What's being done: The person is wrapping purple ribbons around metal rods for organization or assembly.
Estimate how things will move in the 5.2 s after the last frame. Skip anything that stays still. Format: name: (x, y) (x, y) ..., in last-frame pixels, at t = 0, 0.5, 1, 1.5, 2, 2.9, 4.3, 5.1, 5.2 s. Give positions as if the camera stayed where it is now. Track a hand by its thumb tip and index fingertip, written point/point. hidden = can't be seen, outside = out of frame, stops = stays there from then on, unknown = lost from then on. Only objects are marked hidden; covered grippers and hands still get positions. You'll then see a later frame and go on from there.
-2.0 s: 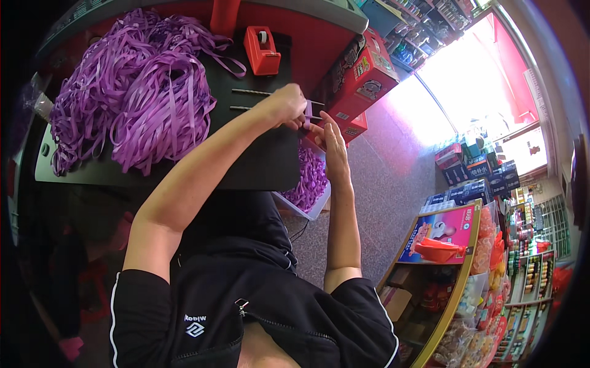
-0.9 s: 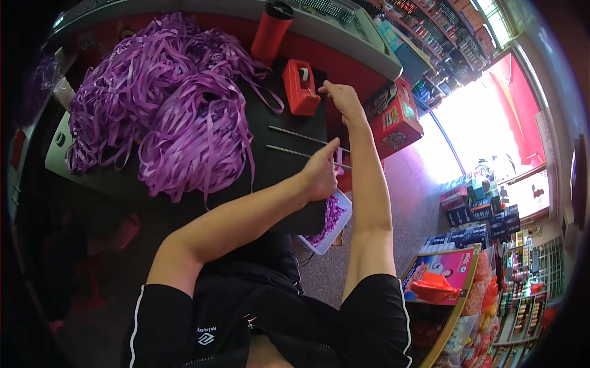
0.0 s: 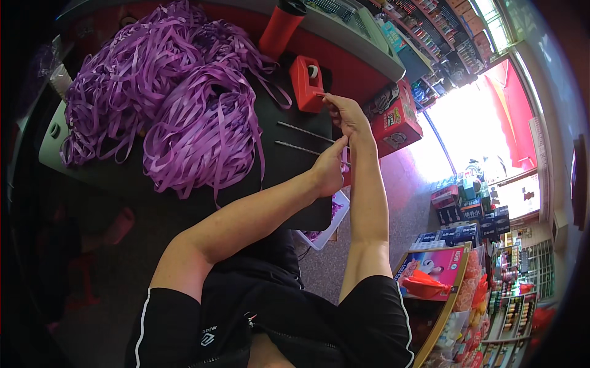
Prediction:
small piece of clear tape: (320, 94) (320, 94) (321, 92) (355, 136) (349, 155) (352, 153) (344, 159) stops
left hand: (348, 131)/(358, 136) (345, 133)/(358, 136) (337, 127)/(359, 131) (342, 139)/(349, 140) (348, 152)/(348, 154) (347, 147)/(347, 146) (339, 139)/(344, 143) unknown
right hand: (327, 95)/(325, 101) (324, 100)/(320, 104) (323, 99)/(320, 103) (362, 141)/(353, 142) (357, 158)/(350, 154) (359, 153)/(355, 154) (351, 152)/(339, 155) (334, 158)/(328, 155) (336, 157)/(331, 156)

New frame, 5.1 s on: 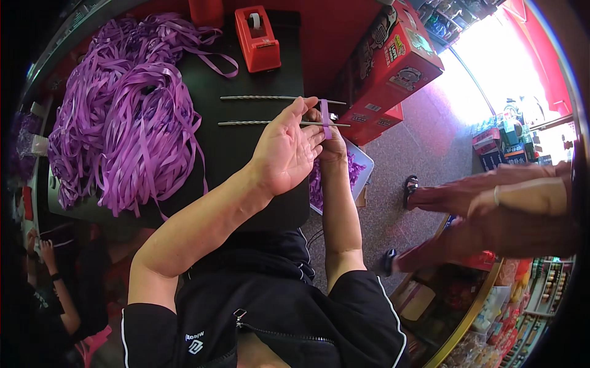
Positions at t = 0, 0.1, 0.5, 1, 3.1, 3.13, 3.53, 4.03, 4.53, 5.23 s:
right hand: (323, 118)/(314, 115) (324, 117)/(317, 117) (338, 115)/(333, 118) (338, 109)/(317, 115) (353, 110)/(346, 114) (360, 107)/(355, 112) (324, 115)/(333, 117) (344, 112)/(343, 117) (344, 107)/(344, 113) (334, 100)/(332, 101)

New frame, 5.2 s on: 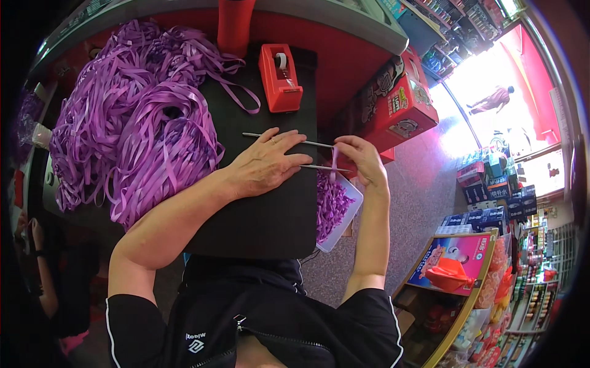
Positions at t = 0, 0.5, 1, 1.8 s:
right hand: (339, 143)/(337, 142) (334, 171)/(339, 165) (351, 160)/(352, 159) (343, 167)/(339, 170)

